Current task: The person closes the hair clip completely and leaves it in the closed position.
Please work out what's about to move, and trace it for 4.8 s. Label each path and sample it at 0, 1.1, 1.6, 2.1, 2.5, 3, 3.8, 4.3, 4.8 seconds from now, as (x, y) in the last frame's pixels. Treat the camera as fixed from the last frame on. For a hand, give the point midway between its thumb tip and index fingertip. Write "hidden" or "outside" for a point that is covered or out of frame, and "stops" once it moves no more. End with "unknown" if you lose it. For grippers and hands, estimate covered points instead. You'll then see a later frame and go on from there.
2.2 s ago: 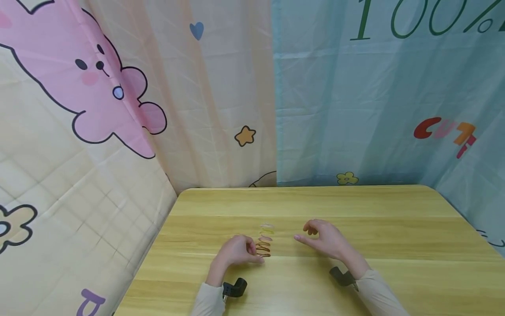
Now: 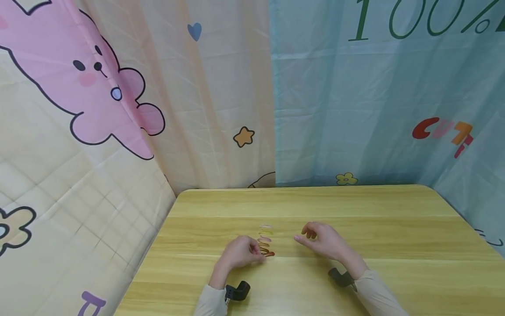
red-brown snap hair clip: (267, 255) (277, 249) (280, 250) (281, 250) (283, 248) stops
left hand: (260, 260) (271, 256) (274, 257) (276, 257) (278, 253) (279, 251) (279, 243) stops
right hand: (297, 239) (290, 248) (287, 252) (287, 252) (287, 251) stops

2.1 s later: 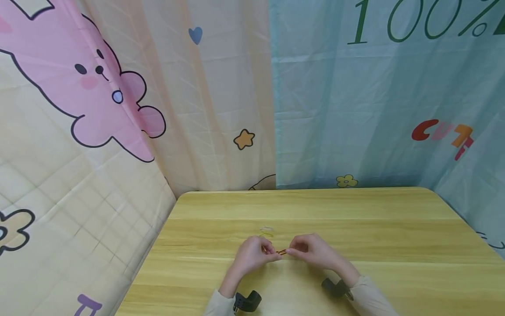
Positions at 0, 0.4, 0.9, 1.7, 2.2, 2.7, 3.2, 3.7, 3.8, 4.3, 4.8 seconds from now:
left hand: (276, 260) (278, 256) (279, 253) (279, 245) (279, 247) (279, 249) stops

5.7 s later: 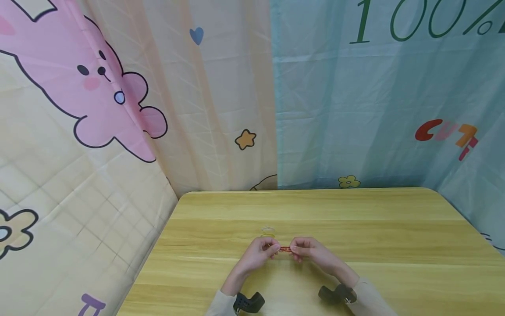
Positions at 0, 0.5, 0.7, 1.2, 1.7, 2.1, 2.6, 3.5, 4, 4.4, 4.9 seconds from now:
red-brown snap hair clip: (285, 249) (285, 249) (285, 249) (285, 249) (286, 249) (285, 249) (285, 249) (287, 250) (290, 252) (292, 259) (294, 262)
left hand: (279, 251) (279, 250) (279, 251) (279, 251) (279, 251) (279, 252) (278, 251) (279, 253) (275, 252) (270, 248) (268, 247)
right hand: (290, 253) (291, 254) (291, 254) (290, 254) (291, 254) (290, 254) (289, 253) (292, 252) (295, 254) (297, 259) (299, 263)

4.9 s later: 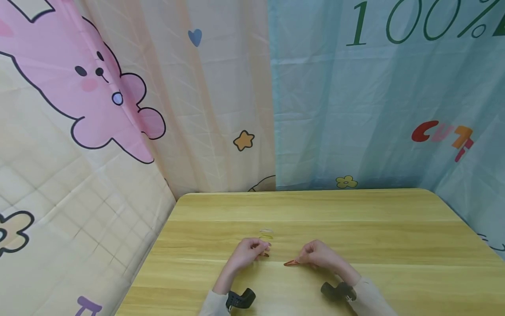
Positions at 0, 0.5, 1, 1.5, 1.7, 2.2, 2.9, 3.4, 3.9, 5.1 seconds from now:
left hand: (266, 249) (267, 249) (267, 248) (265, 248) (264, 248) (258, 254) (256, 257) (257, 257) (257, 258) (261, 257)
right hand: (298, 264) (299, 266) (300, 267) (299, 265) (299, 266) (299, 264) (299, 263) (300, 261) (301, 257) (300, 253)

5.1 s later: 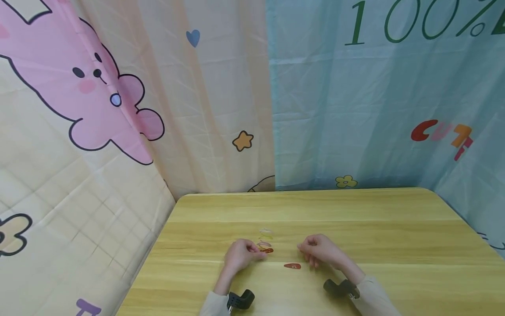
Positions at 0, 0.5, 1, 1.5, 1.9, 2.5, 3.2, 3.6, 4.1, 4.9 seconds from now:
red-brown snap hair clip: (267, 251) (278, 251) (282, 250) stops
left hand: (261, 257) (272, 258) (276, 259) (279, 258) (279, 255) (280, 250) stops
right hand: (300, 253) (290, 251) (285, 257) (285, 256) (286, 255) stops

